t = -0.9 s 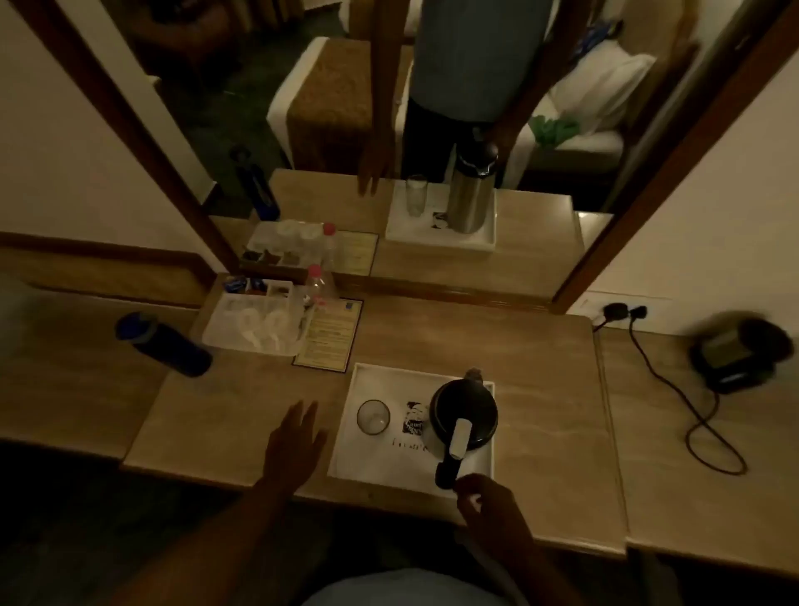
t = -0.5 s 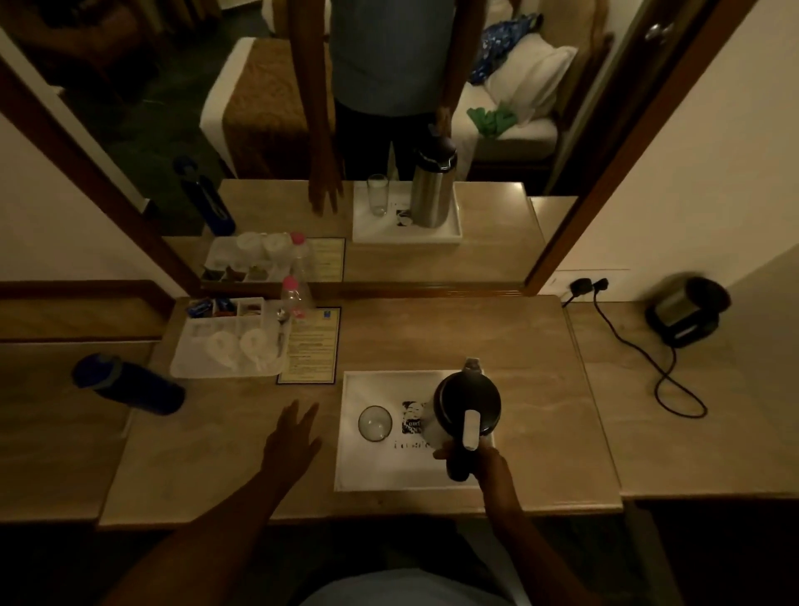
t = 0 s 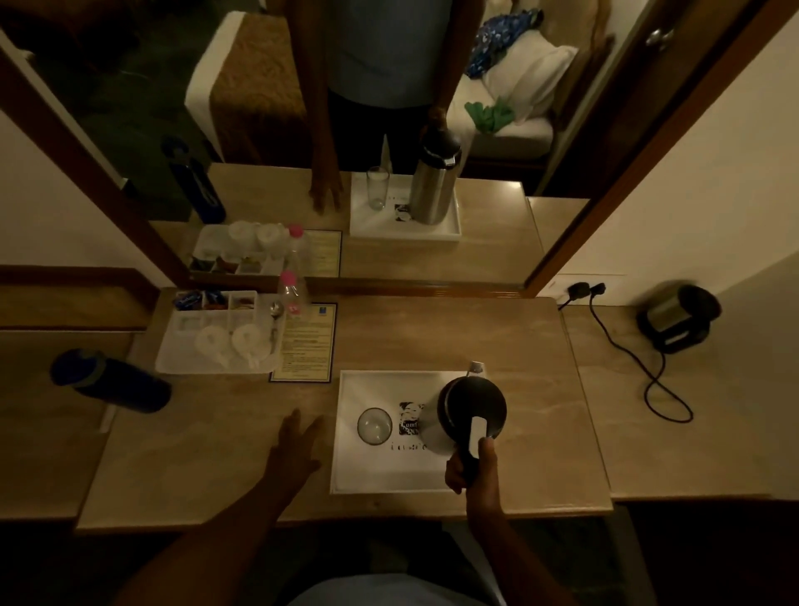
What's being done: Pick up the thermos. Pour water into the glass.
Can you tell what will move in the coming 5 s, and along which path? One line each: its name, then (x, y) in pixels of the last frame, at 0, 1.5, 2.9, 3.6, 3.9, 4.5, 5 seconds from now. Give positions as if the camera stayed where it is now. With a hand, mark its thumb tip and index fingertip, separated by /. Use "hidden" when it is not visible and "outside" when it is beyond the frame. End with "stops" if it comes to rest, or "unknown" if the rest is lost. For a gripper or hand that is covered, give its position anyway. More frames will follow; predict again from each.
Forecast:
steel thermos with black lid: (463, 417) (425, 457) (435, 454) (437, 440) (441, 438) stops
right hand: (481, 436)/(461, 472) (428, 440)/(454, 485) (396, 425)/(421, 454) (389, 418)/(418, 438) (393, 420)/(421, 440) (397, 416)/(422, 434) (399, 418)/(424, 434)

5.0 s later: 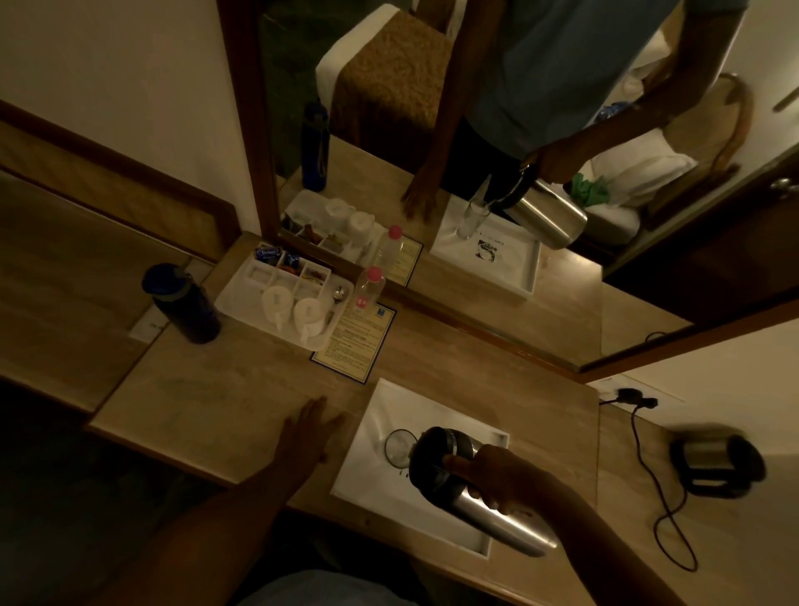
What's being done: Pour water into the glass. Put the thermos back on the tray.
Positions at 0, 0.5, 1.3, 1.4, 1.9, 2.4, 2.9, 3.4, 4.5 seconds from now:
steel thermos with black lid: (479, 491) (480, 492) (477, 490) (477, 491) (476, 488) (473, 488) (470, 487) (465, 490) (489, 463)
right hand: (445, 458)/(462, 484) (449, 458)/(466, 485) (446, 460)/(463, 485) (446, 459)/(462, 485) (448, 457)/(463, 484) (443, 450)/(461, 485) (439, 447)/(461, 485) (460, 457)/(473, 503) (528, 500)/(507, 512)

